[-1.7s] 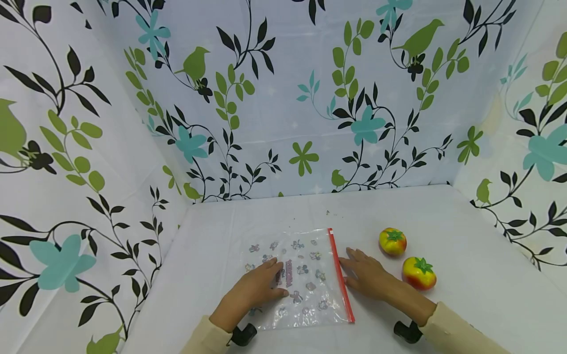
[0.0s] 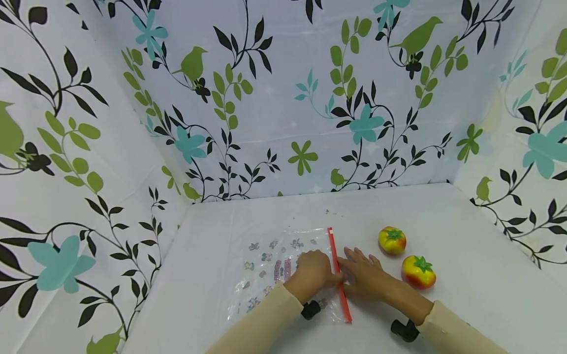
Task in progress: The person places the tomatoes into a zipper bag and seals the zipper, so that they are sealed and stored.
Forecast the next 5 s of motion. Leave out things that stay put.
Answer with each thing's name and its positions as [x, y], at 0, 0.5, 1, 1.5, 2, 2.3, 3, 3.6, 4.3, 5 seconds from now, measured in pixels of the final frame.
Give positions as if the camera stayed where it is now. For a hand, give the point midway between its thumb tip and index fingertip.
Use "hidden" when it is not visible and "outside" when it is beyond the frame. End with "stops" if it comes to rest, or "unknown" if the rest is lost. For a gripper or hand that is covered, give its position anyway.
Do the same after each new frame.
left hand: [329, 274] [320, 272] [303, 266] [288, 269] [288, 279] stops
right hand: [334, 276] [332, 275] [331, 275] [332, 275] [331, 275] [331, 268] [366, 238] [413, 248] [419, 268] [417, 271]

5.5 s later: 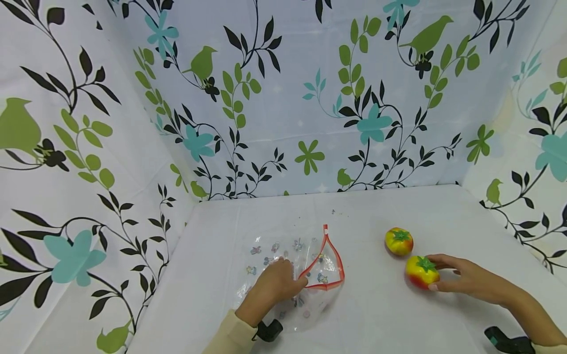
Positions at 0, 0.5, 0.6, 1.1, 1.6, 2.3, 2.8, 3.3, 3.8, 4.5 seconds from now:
yellow-red tomato: [423, 272] [395, 259] [388, 257] [356, 259] [337, 264] [329, 267] [325, 263] [314, 258] stops
right hand: [420, 270] [393, 258] [387, 257] [356, 258] [336, 262] [327, 266] [322, 264] [321, 264] [315, 273] [312, 275]

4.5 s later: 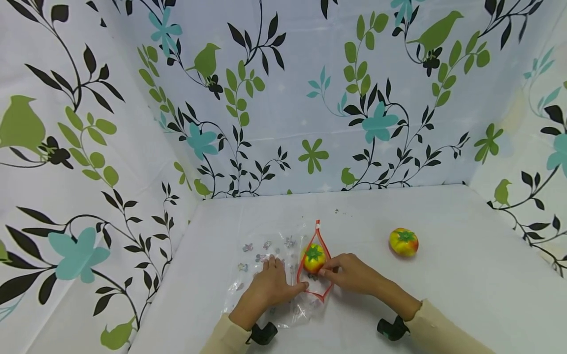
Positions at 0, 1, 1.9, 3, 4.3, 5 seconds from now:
yellow-red tomato: [315, 259] [305, 247] [301, 239] stops
right hand: [315, 275] [306, 268] [307, 261] [362, 228] [405, 241] [405, 243]

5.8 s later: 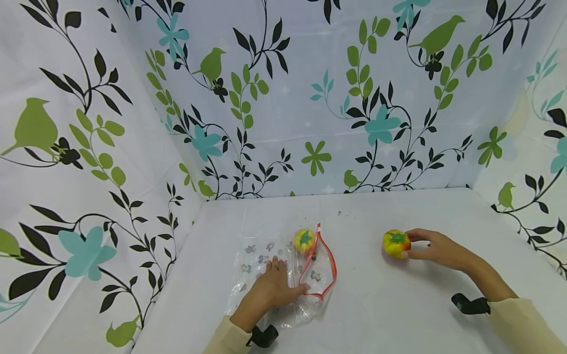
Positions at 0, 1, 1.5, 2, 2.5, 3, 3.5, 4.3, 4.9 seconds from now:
yellow-red tomato: [396, 244] [337, 259] [323, 271] [314, 272] [307, 269] [303, 267] [295, 267] [302, 264] [303, 262]
right hand: [397, 243] [338, 259] [323, 269] [314, 271] [314, 274] [309, 275] [306, 274] [322, 262] [334, 304]

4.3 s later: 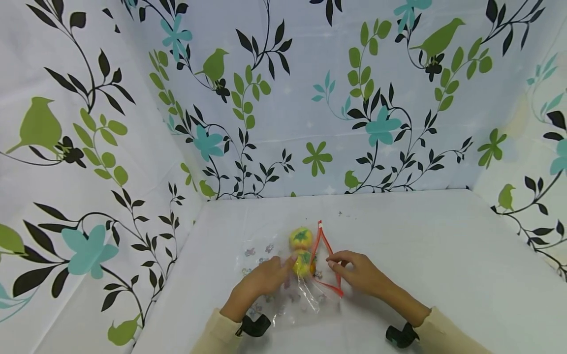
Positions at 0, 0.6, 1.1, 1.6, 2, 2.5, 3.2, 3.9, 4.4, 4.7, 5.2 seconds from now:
clear plastic bag with red zipper: [288, 276] [288, 282] [288, 286] [293, 291] [300, 295] [309, 292] [322, 296] stops
yellow-red tomato: [301, 239] [303, 239] [303, 239] [290, 246] [287, 257] [285, 258] [292, 272] [292, 272] [292, 275] stops
yellow-red tomato: [303, 264] [304, 262] [305, 262] [300, 270] [304, 278] [311, 272] [323, 278] stops
left hand: [285, 264] [294, 224] [304, 224] [289, 225] [279, 234] [266, 233] [264, 246] [266, 239] stops
right hand: [322, 262] [335, 304] [333, 305] [342, 285] [348, 268] [356, 251] [362, 243] [357, 241] [332, 237] [300, 236] [271, 240]

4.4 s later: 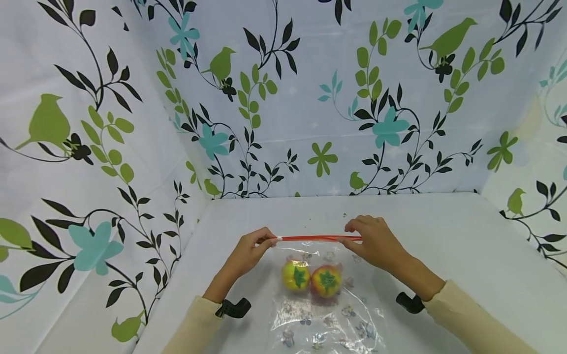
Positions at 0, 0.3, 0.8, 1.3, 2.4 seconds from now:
right hand: [337, 238] [305, 237] [276, 240] [273, 241] [313, 244]

